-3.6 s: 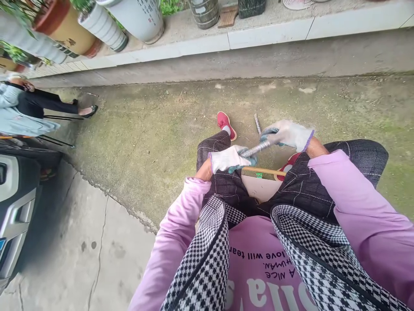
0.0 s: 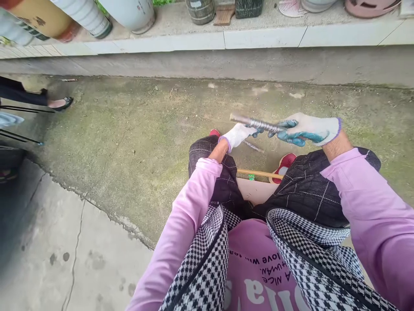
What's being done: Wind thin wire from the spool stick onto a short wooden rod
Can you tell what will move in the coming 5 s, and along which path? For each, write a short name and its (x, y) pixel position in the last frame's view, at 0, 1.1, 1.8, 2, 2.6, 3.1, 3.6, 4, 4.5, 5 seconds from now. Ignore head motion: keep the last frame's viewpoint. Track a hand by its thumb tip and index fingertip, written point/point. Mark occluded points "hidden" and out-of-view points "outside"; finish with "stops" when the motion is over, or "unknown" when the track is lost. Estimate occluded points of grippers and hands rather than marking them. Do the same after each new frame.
wooden rod wrapped with wire: (261, 124) (269, 128) (262, 130) (262, 145) (260, 111) (262, 145) (264, 118) (267, 108) (260, 125) (261, 142)
thin wire spool stick: (253, 146) (262, 150) (258, 152) (256, 152) (257, 152) (258, 152) (258, 151) (261, 144) stops
left hand: (258, 131)/(259, 130) (252, 128)/(254, 129) (256, 130)/(255, 129) (251, 130)/(251, 130) (255, 127)/(256, 126) (253, 139)/(253, 137) (254, 131)/(253, 127) (262, 131)/(257, 129) (257, 128)/(254, 130) (253, 138)/(256, 135)
right hand: (269, 140)/(270, 137) (277, 135)/(278, 135) (275, 146)/(272, 144) (271, 152)/(277, 150) (262, 126)/(265, 128) (273, 150)/(280, 149) (273, 131)/(271, 131) (272, 120)/(272, 123) (261, 138)/(266, 139) (270, 156)/(274, 151)

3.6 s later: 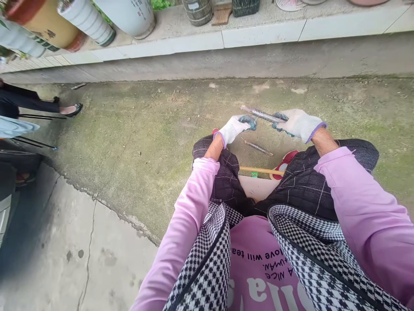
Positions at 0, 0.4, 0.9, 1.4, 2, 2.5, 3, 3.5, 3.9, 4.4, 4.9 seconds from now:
wooden rod wrapped with wire: (264, 115) (266, 104) (259, 122) (261, 139) (267, 116) (264, 115) (269, 127) (263, 125) (266, 139) (266, 107) (260, 145)
thin wire spool stick: (258, 148) (261, 141) (259, 139) (260, 139) (261, 139) (262, 135) (259, 133) (255, 132) (252, 130) (251, 130) hidden
left hand: (254, 128)/(253, 124) (262, 128)/(256, 126) (257, 126)/(254, 127) (253, 135)/(256, 133) (257, 130)/(260, 126) (260, 132)/(259, 133) (258, 134)/(257, 134) (255, 133)/(255, 132) (251, 132)/(254, 131) (255, 134)/(258, 133) (249, 131)/(254, 131)
right hand: (273, 128)/(271, 128) (272, 117)/(272, 120) (260, 134)/(266, 135) (270, 152)/(274, 147) (275, 125)/(279, 126) (264, 134)/(268, 132) (267, 134)/(276, 132) (267, 140)/(268, 138) (266, 147)/(276, 143) (264, 121)/(271, 122) (268, 154)/(274, 151)

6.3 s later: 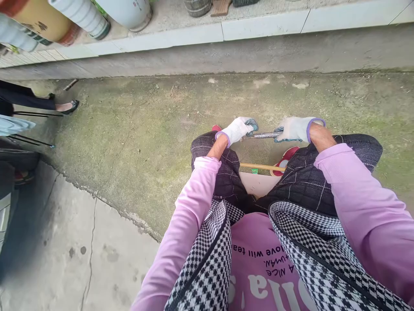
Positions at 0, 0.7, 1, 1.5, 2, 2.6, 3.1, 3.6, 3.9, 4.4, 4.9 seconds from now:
wooden rod wrapped with wire: (267, 135) (266, 108) (262, 141) (261, 108) (271, 82) (280, 89) (268, 156) (268, 121) (263, 131) (265, 139) (264, 125)
thin wire spool stick: hidden (227, 126) (223, 128) (261, 135) (261, 135) (261, 135) (261, 135) (260, 133) stops
left hand: (253, 130)/(255, 130) (256, 126)/(258, 128) (252, 129)/(256, 129) (254, 128)/(259, 128) (253, 128)/(250, 129) (259, 134)/(255, 135) (254, 134)/(251, 134) (265, 144)/(261, 146) (258, 139)/(257, 139) (261, 142)/(257, 140) (259, 138)/(256, 138)
right hand: (275, 141)/(279, 141) (264, 128)/(269, 126) (273, 150)/(278, 146) (261, 125)/(270, 122) (270, 107)/(275, 105) (270, 101)/(281, 104) (277, 167)/(285, 162) (261, 130)/(269, 131) (271, 144)/(271, 143) (264, 144)/(276, 145) (265, 137)/(270, 139)

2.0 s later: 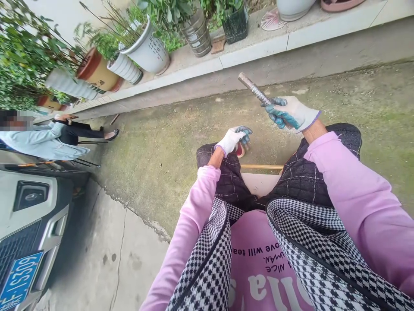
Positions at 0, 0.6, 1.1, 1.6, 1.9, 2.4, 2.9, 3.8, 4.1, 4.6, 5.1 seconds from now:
wooden rod wrapped with wire: (257, 92) (267, 97) (267, 155) (266, 125) (260, 134) (267, 141) (260, 128) (268, 116) (260, 153) (268, 129) (260, 145)
thin wire spool stick: (263, 139) (263, 139) (263, 139) (262, 136) (261, 137) (259, 137) (259, 136) (253, 143) (252, 146) (249, 152) (246, 158)
left hand: (252, 133)/(249, 133) (258, 137)/(254, 138) (254, 138)/(251, 138) (265, 146)/(262, 148) (260, 142)/(257, 142) (262, 144)/(257, 143) (260, 141)/(256, 141) (263, 145)/(260, 145) (258, 143)/(256, 142) (263, 145)/(260, 145) (258, 143)/(256, 142)
right hand: (261, 112)/(264, 110) (260, 108)/(272, 109) (274, 164)/(285, 160) (261, 134)/(269, 134) (267, 143)/(270, 144) (266, 146)/(278, 146) (261, 139)/(268, 140) (266, 128)/(272, 129) (268, 159)/(273, 157) (265, 141)/(275, 140) (266, 153)/(270, 151)

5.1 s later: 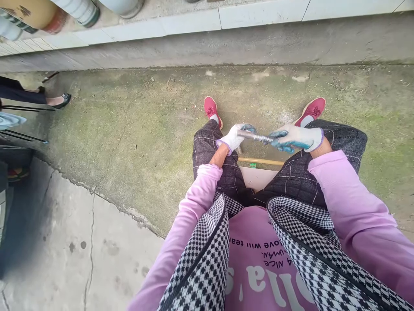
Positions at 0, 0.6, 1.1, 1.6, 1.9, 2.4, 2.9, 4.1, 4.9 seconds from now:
wooden rod wrapped with wire: (259, 137) (265, 124) (261, 125) (257, 145) (265, 141) (263, 122) (262, 116) (259, 146) (266, 114)
left hand: (254, 134)/(252, 132) (257, 136)/(256, 136) (253, 133)/(254, 133) (248, 135)/(251, 133) (252, 138)/(253, 138) (258, 139)/(257, 139) (258, 135)/(256, 134) (248, 136)/(250, 139) (260, 138)/(261, 140)
right hand: (267, 147)/(268, 145) (267, 132)/(274, 135) (265, 140)/(267, 137) (265, 156)/(271, 152) (268, 147)/(278, 145) (258, 134)/(265, 133) (256, 128)/(262, 125) (265, 155)/(273, 151) (264, 125)/(270, 127)

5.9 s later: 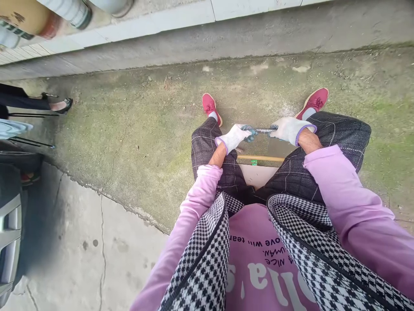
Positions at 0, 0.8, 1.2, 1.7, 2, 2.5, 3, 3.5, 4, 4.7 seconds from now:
wooden rod wrapped with wire: (265, 130) (256, 127) (263, 140) (263, 112) (258, 132) (257, 142) (263, 136) (258, 123) (259, 130) (262, 146)
right hand: (263, 140)/(274, 135) (258, 137)/(266, 136) (261, 147)/(274, 142) (263, 122)/(268, 124) (261, 142)/(268, 139) (263, 153)/(273, 148) (264, 141)/(271, 141) (255, 133)/(270, 132) (263, 141)/(269, 139) (265, 155)/(278, 148)

